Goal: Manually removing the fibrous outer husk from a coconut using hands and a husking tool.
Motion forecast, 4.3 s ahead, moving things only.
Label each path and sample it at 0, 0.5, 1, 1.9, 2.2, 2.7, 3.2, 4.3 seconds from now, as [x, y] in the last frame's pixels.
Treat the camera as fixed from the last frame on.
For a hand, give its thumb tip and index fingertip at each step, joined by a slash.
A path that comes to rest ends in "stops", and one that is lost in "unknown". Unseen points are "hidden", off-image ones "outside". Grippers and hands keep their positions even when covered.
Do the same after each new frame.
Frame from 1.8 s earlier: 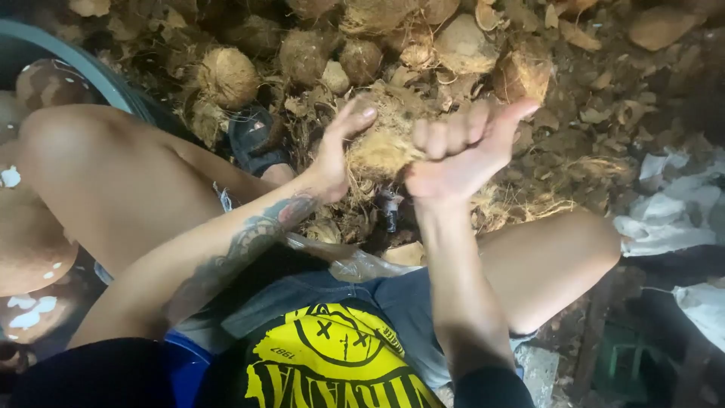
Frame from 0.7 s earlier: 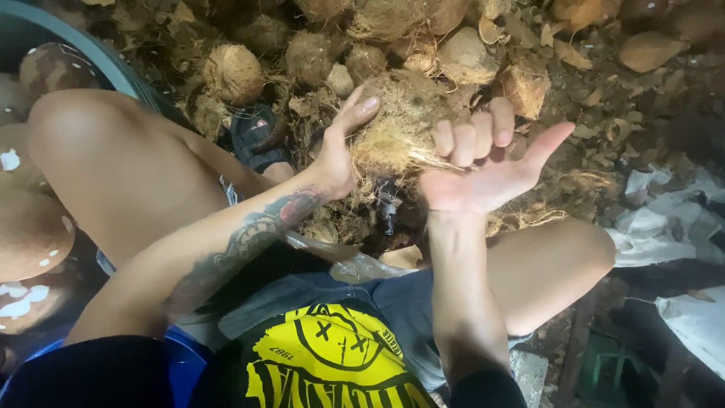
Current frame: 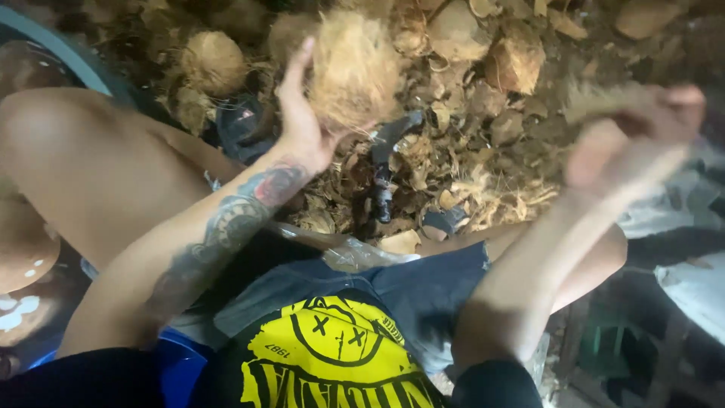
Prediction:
fibrous brown coconut: [353, 70] [345, 73] [344, 74] [386, 101] [401, 110] [391, 147] [381, 151] [371, 152]
tuft of coconut husk fiber: [606, 102] [471, 173] [463, 188] hidden hidden hidden hidden hidden
left hand: [307, 44]/[347, 55] [287, 51]/[344, 47] [289, 48]/[344, 46] [358, 84]/[355, 63] [371, 98]/[361, 97] [417, 163]/[412, 110] [392, 141]/[395, 123] [369, 125]/[390, 124]
right hand: [624, 109]/[652, 95] [478, 169]/[481, 156] [492, 162]/[487, 160] [404, 126]/[405, 129] [456, 110]/[451, 115] [419, 119]/[415, 128] [416, 117]/[407, 136] [419, 118]/[413, 135]

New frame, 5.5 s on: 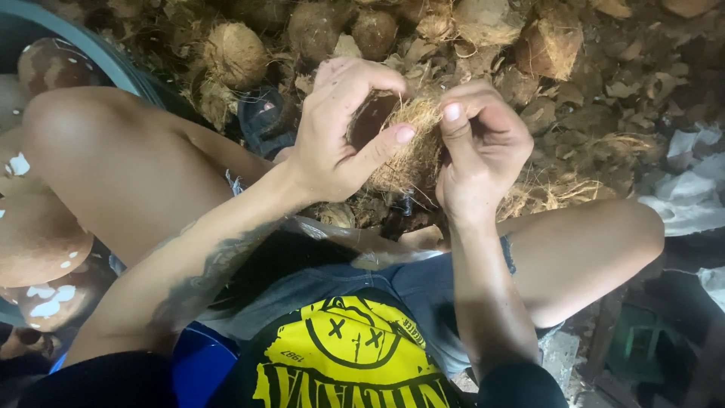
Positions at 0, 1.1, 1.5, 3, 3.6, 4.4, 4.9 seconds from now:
fibrous brown coconut: [399, 142] [380, 138] [383, 145] [379, 133] [364, 116] [371, 126] [361, 123]
bunch of pale coconut fiber strands: hidden hidden hidden [437, 79] [468, 71] [388, 110] [398, 100]
left hand: [408, 128]/[404, 100] [378, 120]/[392, 122] [379, 136]/[392, 139] [338, 75]/[349, 88] [335, 73]/[344, 91] [352, 91]/[364, 103] [350, 92]/[361, 104]
right hand: [447, 104]/[442, 119] [415, 108]/[400, 123] [422, 108]/[405, 132] [428, 85]/[407, 96] [464, 76]/[458, 72] [388, 108]/[381, 108] [380, 100]/[381, 101]

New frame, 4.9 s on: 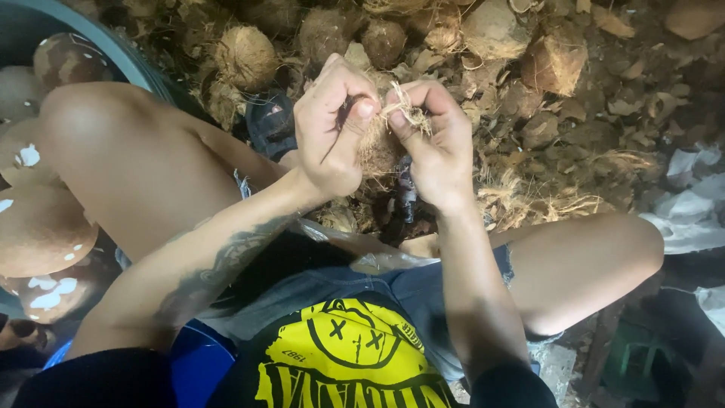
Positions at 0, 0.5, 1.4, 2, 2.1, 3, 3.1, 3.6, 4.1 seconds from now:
fibrous brown coconut: [372, 130] [374, 133] [372, 131] [373, 147] [368, 143] [367, 127] [364, 124] [370, 133] [374, 135]
bunch of pale coconut fiber strands: [408, 109] [411, 107] [403, 113] [432, 103] [444, 94] [410, 99] [422, 95] [465, 80] [484, 74]
left hand: [364, 100]/[373, 112] [371, 111]/[380, 121] [351, 83]/[360, 96] [351, 81]/[362, 100] [346, 77]/[360, 95] [332, 63]/[342, 81] [329, 61]/[336, 78] [330, 59]/[338, 78] [321, 51]/[331, 69]
right hand: [390, 109]/[391, 109] [397, 112]/[393, 113] [381, 115]/[382, 100] [410, 98]/[406, 108] [421, 96]/[421, 96] [383, 111]/[389, 85] [399, 99]/[396, 100] [442, 80]/[421, 112] [464, 72]/[452, 108]

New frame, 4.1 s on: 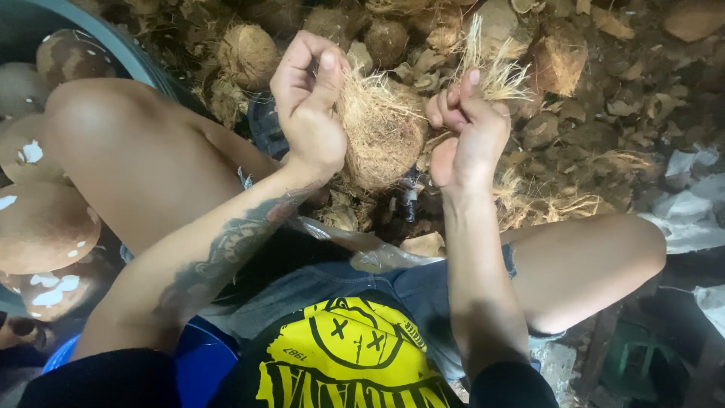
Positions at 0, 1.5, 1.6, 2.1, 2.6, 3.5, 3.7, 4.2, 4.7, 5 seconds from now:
fibrous brown coconut: [381, 134] [370, 120] [371, 122] [375, 130] [372, 132] [378, 135] [372, 120] [365, 113] [369, 120] [383, 128]
bunch of pale coconut fiber strands: [489, 75] [494, 78] [495, 76] [486, 72] [482, 71] [445, 82] [448, 91] [511, 132] [490, 173] [514, 185]
left hand: [330, 50]/[339, 68] [319, 41]/[327, 58] [315, 35]/[326, 51] [317, 37]/[323, 53] [317, 43]/[320, 55] [337, 53]/[339, 75] [342, 56]/[342, 76] [327, 46]/[331, 65] [334, 54]/[337, 74] [362, 63]/[358, 83]
right hand: [469, 73]/[457, 108] [443, 80]/[427, 102] [447, 78]/[428, 101] [445, 77]/[429, 104] [440, 79]/[430, 114] [423, 119]/[409, 111] [411, 127]/[435, 111] [485, 150]/[503, 134] [489, 184]/[506, 165] [471, 140]/[476, 130]

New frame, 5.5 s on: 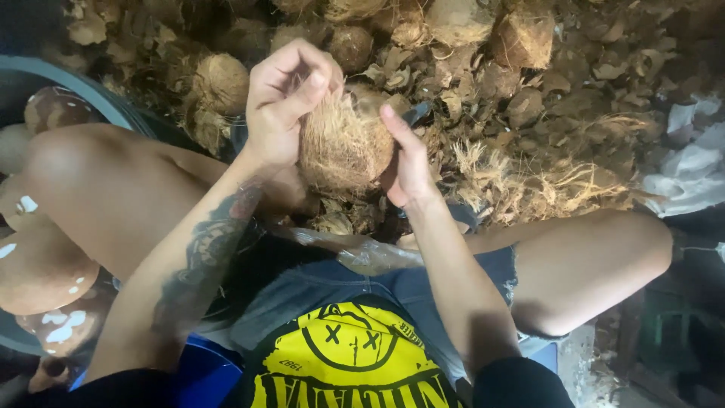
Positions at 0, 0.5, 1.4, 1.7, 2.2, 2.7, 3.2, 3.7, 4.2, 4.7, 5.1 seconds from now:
fibrous brown coconut: [347, 141] [361, 91] [378, 143] [371, 139] [378, 148] [372, 137] [368, 153] [366, 160] [365, 161] [366, 153] [365, 148]
long strip of coconut husk fiber: hidden hidden hidden hidden hidden hidden hidden [408, 184] [423, 187] [434, 185] [439, 180]
left hand: [325, 74]/[330, 84] [381, 135]/[320, 45] [341, 115]/[371, 93] [370, 133]/[370, 79] [389, 161]/[385, 94] [330, 87]/[388, 95] [378, 120]/[378, 119] [365, 133]/[372, 114] [370, 140]/[388, 114] [369, 147]/[399, 112] [352, 133]/[392, 104]
right hand: [384, 108]/[361, 99] [408, 95]/[406, 84] [408, 109]/[442, 78] [408, 106]/[425, 84] [429, 88]/[427, 87] [447, 101]/[432, 71] [488, 119]/[408, 154] [517, 123]/[441, 175] [545, 128]/[468, 175] [556, 135]/[483, 174] [548, 99]/[478, 169]

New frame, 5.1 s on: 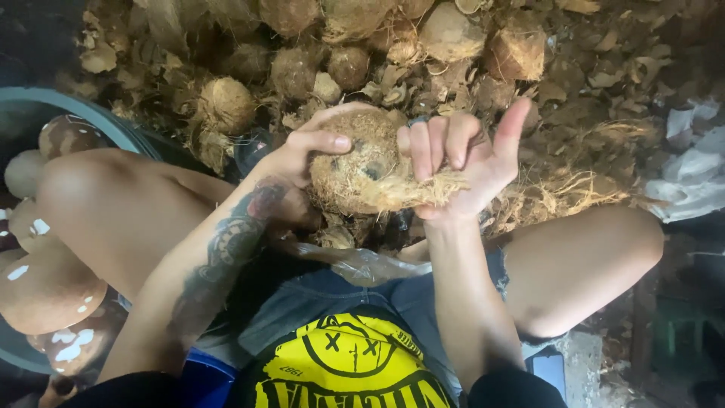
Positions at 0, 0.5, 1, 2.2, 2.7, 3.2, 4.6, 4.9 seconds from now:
fibrous brown coconut: [358, 161] [361, 165] [353, 179] [370, 151] [363, 146] [366, 141] [361, 161] [359, 161]
long strip of coconut husk fiber: [428, 189] [421, 186] [429, 198] [476, 162] [500, 108] [502, 163] [485, 178] [485, 178]
left hand: [345, 146]/[384, 118] [356, 150]/[386, 121] [336, 164]/[378, 136] [368, 126]/[369, 103] [351, 120]/[349, 103] [360, 130]/[351, 103] [369, 127]/[353, 114] [372, 130]/[376, 132]
right hand: [529, 109]/[464, 178] [496, 132]/[426, 177] [543, 145]/[467, 184] [548, 117]/[468, 138] [532, 119]/[533, 66] [489, 164]/[505, 154] [398, 114]/[368, 145] [485, 109]/[425, 147]

